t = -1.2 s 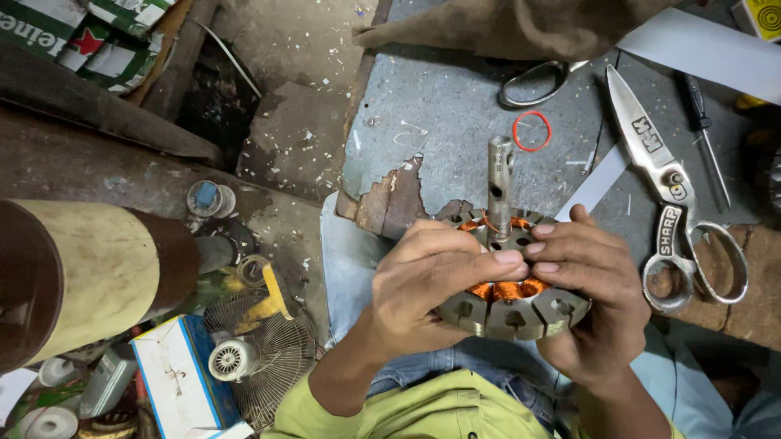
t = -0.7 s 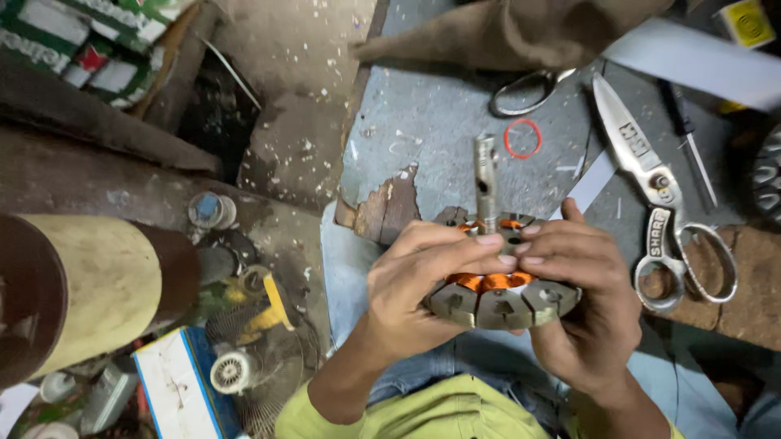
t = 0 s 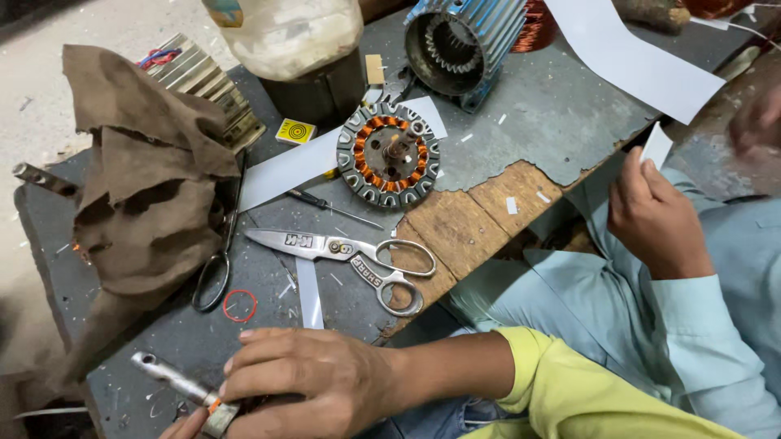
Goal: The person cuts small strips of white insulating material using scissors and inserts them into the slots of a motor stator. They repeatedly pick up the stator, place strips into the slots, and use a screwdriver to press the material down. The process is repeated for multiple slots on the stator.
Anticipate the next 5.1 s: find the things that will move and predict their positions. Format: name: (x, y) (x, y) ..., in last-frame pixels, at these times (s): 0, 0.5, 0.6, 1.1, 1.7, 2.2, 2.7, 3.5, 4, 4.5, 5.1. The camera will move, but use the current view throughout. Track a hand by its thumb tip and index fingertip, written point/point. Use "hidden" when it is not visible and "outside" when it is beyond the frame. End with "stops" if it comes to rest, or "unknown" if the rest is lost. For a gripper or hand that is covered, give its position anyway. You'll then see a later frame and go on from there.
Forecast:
grey stator with copper windings and empty outer slots: (223, 417) (210, 427) (238, 417) (279, 404) (225, 425) (216, 420) (222, 394) (210, 388) (206, 385) (210, 397) (211, 389)
black-handled screwdriver: (330, 207) (330, 207) (330, 207) (330, 207) (330, 207) (330, 207) (412, 220) (307, 324) (346, 298) (352, 332) (323, 224)
left hand: (242, 405)/(209, 373) (262, 415)/(216, 395) (291, 414)/(236, 399) (301, 434)/(264, 422) (254, 404)/(168, 428) (245, 423)/(164, 411) (258, 398)/(194, 380) (240, 392)/(193, 369) (232, 383)/(192, 364) (234, 392)/(189, 378) (222, 393)/(186, 376)
right hand: (262, 429)/(237, 427) (242, 411)/(229, 393) (247, 411)/(240, 366) (295, 424)/(314, 380) (263, 384)/(225, 349) (342, 204)/(353, 203) (387, 240)/(400, 222) (271, 344)/(294, 312) (301, 312)/(326, 290) (270, 364)/(293, 357) (331, 236)/(321, 212)

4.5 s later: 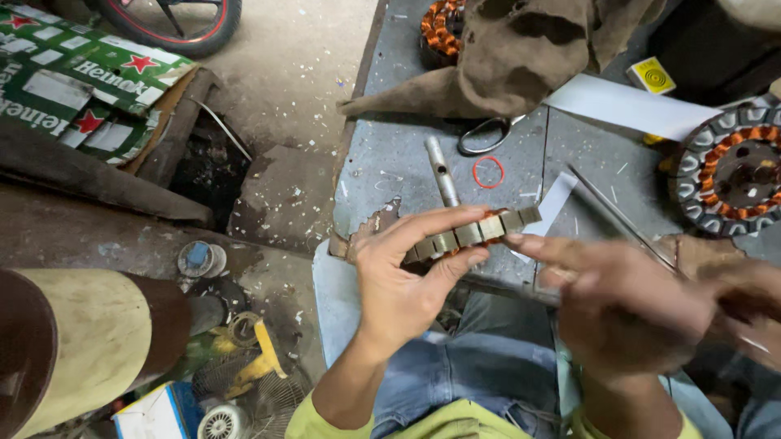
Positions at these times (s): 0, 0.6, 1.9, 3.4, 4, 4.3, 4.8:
grey stator with copper windings and empty outer slots: (470, 235) (451, 228) (438, 203) stops
black-handled screwdriver: (689, 315) (623, 187) hidden (620, 190) stops
dark metal scissors: (503, 127) (503, 127) (609, 145) (741, 250) (554, 375) (546, 353) (544, 331)
brown cloth: (531, 59) (531, 59) (594, 60) (517, 139) stops
narrow white insulation strip: (548, 210) (548, 210) (548, 210) (548, 210) (564, 264) (596, 257) (609, 290)
left hand: (484, 249)/(473, 209) (447, 237)/(432, 200) (419, 189)/(393, 152) (549, 314)/(548, 246) (502, 277)/(511, 251) (520, 277)/(525, 253) (544, 294)/(535, 256)
right hand: (557, 262)/(578, 275) (623, 205)/(642, 178) (614, 151)/(654, 123) (671, 341)/(727, 283) (559, 377)/(540, 340) (534, 431)/(533, 339) (528, 410)/(527, 319)

